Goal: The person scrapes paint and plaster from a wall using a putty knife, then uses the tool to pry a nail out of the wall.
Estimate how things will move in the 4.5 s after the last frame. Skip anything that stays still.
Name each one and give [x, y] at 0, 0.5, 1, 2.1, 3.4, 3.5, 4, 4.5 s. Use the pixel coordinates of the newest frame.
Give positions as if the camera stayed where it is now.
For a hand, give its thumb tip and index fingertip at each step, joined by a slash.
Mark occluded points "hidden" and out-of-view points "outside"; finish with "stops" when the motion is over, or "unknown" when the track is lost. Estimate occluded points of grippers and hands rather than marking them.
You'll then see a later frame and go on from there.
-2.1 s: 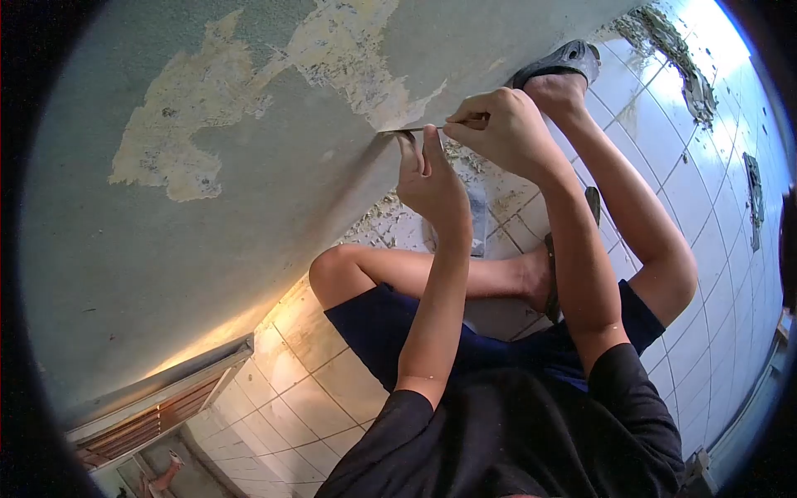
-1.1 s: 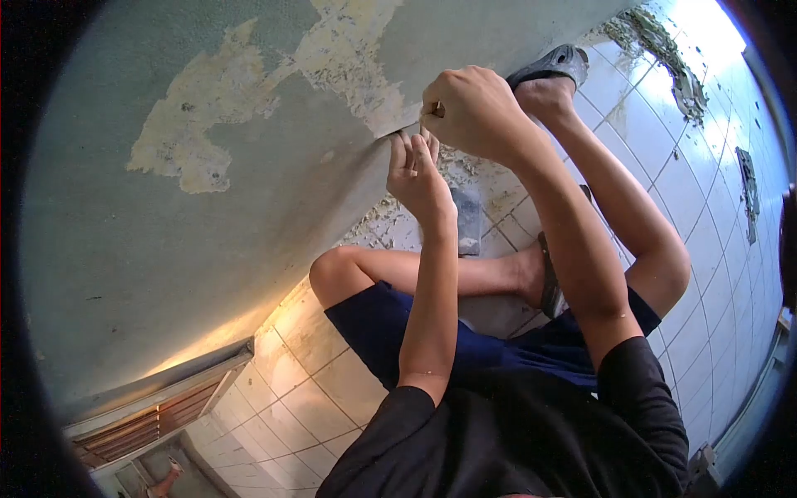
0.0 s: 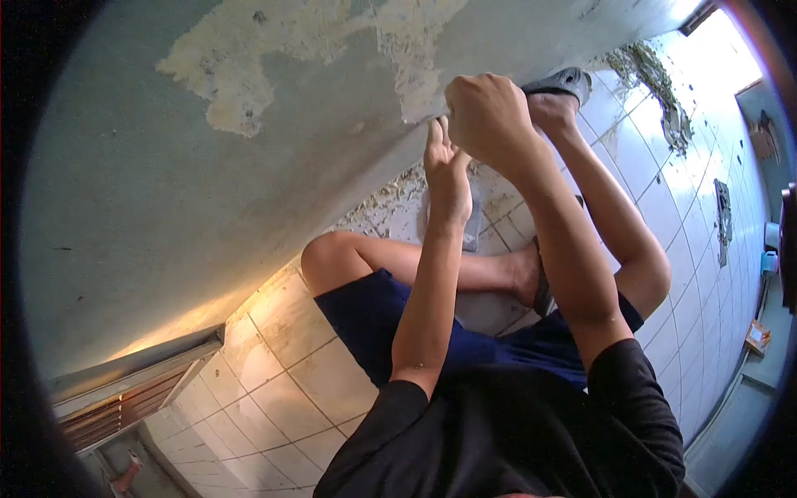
putty knife with yellow handle: [443, 112] [446, 114] [450, 111] [446, 117] [447, 130] [451, 124] [451, 128] [447, 132]
left hand: [474, 134]/[462, 111] [480, 135]/[463, 106] [485, 140]/[460, 105] [486, 145]/[459, 115] [476, 145]/[464, 128] [481, 146]/[469, 128] [476, 145]/[469, 127] [474, 148]/[464, 132]
right hand: [461, 116]/[462, 113] [471, 125]/[470, 123] [469, 119]/[476, 119] [464, 128]/[470, 126] [459, 141]/[462, 141] [461, 137]/[467, 137] [455, 138]/[464, 137] [456, 139]/[460, 140]

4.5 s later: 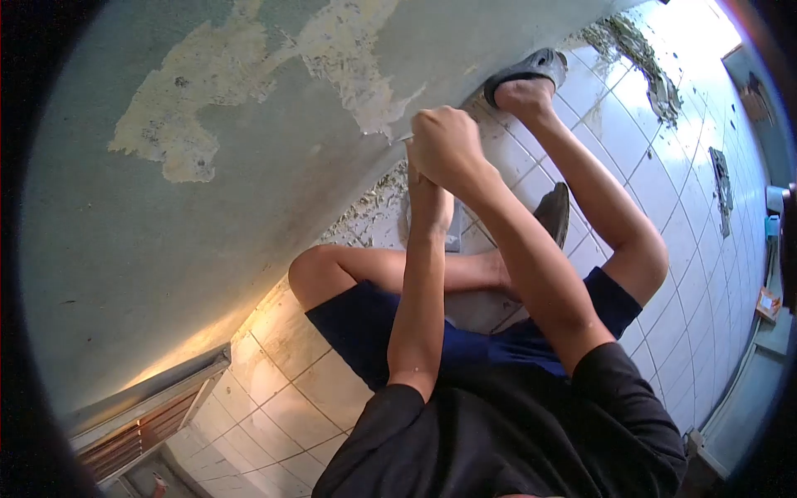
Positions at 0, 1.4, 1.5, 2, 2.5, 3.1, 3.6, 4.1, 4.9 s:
putty knife with yellow handle: [410, 137] [408, 138] [412, 135] [414, 121] [409, 123] [408, 133] [405, 122] [403, 121] [397, 130]
left hand: [438, 151]/[429, 134] [445, 153]/[426, 130] [450, 149]/[427, 125] [456, 143]/[430, 113] [454, 152]/[413, 125] [454, 146]/[424, 121] [459, 153]/[423, 118] [457, 159]/[416, 120] [448, 160]/[417, 128]
right hand: [420, 143]/[425, 143] [417, 140]/[424, 140] [424, 140]/[430, 139] [430, 130]/[435, 127] [419, 132]/[428, 132] [419, 133]/[428, 131] [419, 127]/[429, 129] [418, 132]/[425, 131] [409, 137]/[417, 137]

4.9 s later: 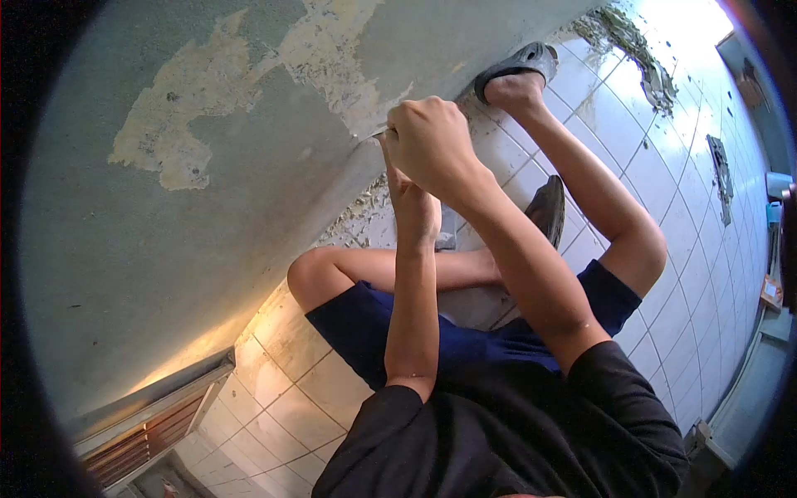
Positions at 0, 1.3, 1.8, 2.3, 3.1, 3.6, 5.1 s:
putty knife with yellow handle: [384, 131] [388, 143] [392, 148] [411, 140] [457, 157] [451, 161] [393, 153]
left hand: [434, 157]/[404, 128] [427, 154]/[413, 135] [424, 160]/[413, 142] [434, 159]/[427, 139] [504, 400]/[459, 326] [552, 374]/[486, 324] [378, 114]/[377, 135]
right hand: [396, 136]/[404, 136] [396, 144]/[406, 145] [408, 152]/[408, 152] [427, 146]/[428, 146] [469, 162]/[471, 163] [460, 164]/[459, 166] [404, 178]/[401, 201]

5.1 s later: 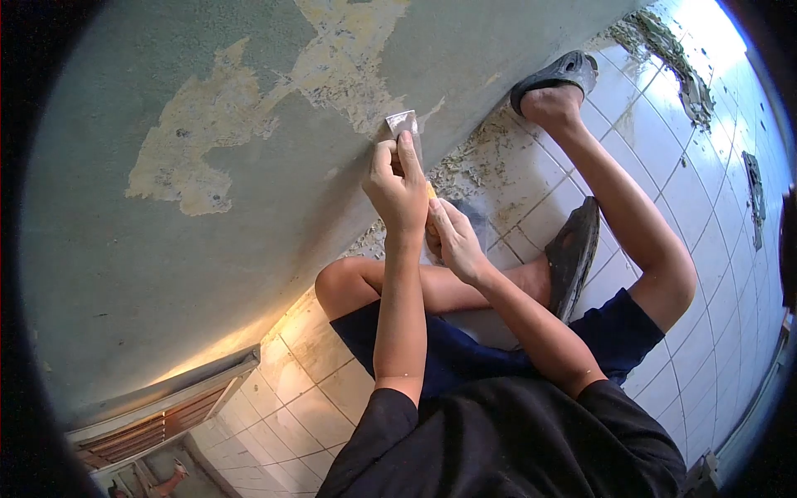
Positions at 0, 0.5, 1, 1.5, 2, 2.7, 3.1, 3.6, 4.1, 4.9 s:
putty knife with yellow handle: [422, 174] [422, 172] [424, 176] [427, 154] [428, 160] [429, 169] [427, 174] [423, 171] [419, 182] [425, 189]
left hand: [406, 134]/[405, 154] [406, 128]/[407, 150] [404, 133]/[406, 151] [408, 108]/[409, 133] [406, 115]/[409, 136] [405, 129]/[409, 151] [402, 132]/[406, 156] [396, 130]/[403, 154] [394, 146]/[401, 163] [399, 159]/[405, 183]
right hand: [433, 200]/[430, 224] [432, 195]/[419, 216] [434, 197]/[423, 219] [436, 180]/[425, 205] [437, 185]/[427, 211] [439, 192]/[432, 215] [437, 196]/[431, 216] [432, 194]/[429, 217] [433, 202]/[431, 222] [438, 209]/[434, 219]

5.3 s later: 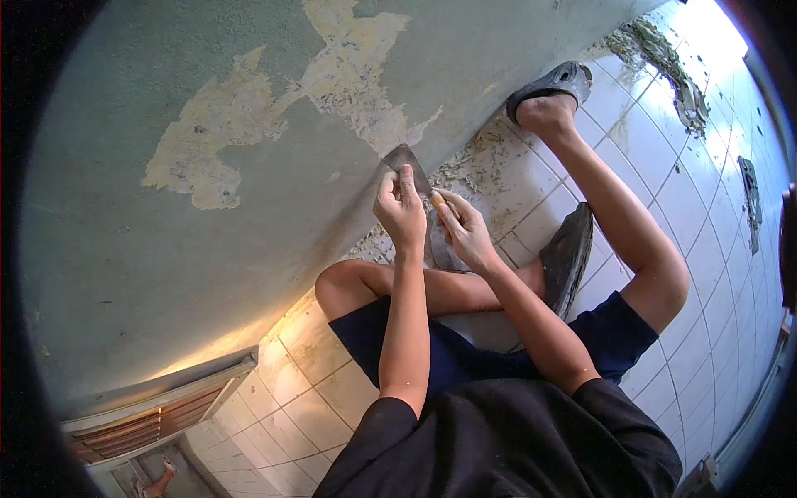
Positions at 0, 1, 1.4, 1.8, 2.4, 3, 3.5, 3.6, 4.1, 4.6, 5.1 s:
putty knife with yellow handle: [428, 190] [423, 182] [425, 174] [410, 167] [452, 206] [444, 178] [402, 156] [404, 157] [402, 166] [406, 177] [399, 167]
left hand: [405, 165]/[410, 184] [394, 158]/[405, 176] [391, 153]/[403, 160] [375, 153]/[387, 162] [432, 181]/[439, 201] [434, 172]/[439, 175] [402, 157]/[414, 147] [397, 157]/[408, 146] [403, 166]/[409, 161] [408, 173]/[412, 168] [401, 169]/[410, 161]
right hand: [438, 206]/[432, 194] [435, 197]/[431, 182] [439, 189]/[436, 175] [421, 181]/[417, 166] [451, 220]/[452, 207] [458, 189]/[450, 182] [415, 160]/[426, 159] [412, 164]/[424, 159] [410, 171]/[421, 169] [414, 178]/[424, 171] [417, 180]/[420, 176]

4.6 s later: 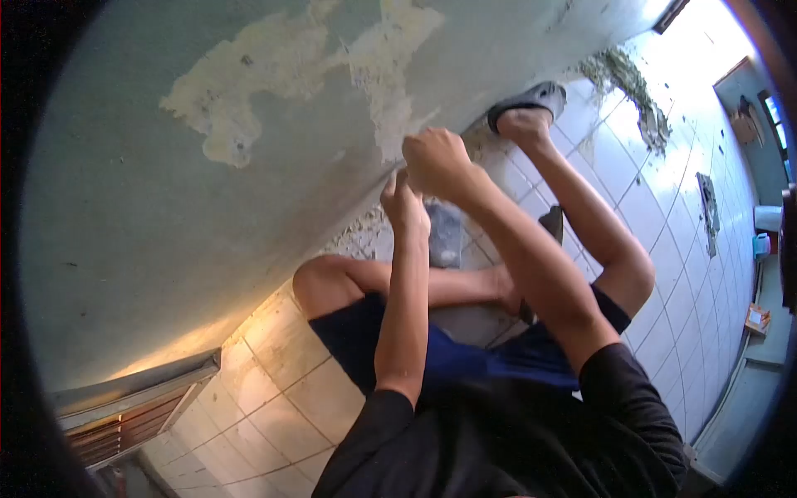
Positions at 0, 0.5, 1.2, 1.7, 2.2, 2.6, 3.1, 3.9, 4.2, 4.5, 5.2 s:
left hand: [405, 164]/[407, 160] [404, 157]/[409, 152] [399, 155]/[406, 150] [399, 165]/[404, 159] [404, 162]/[409, 157] [406, 166]/[411, 160] [401, 168]/[405, 159] [396, 171]/[402, 167] [404, 162]/[413, 159] [405, 169]/[412, 176] [411, 166]/[418, 167]

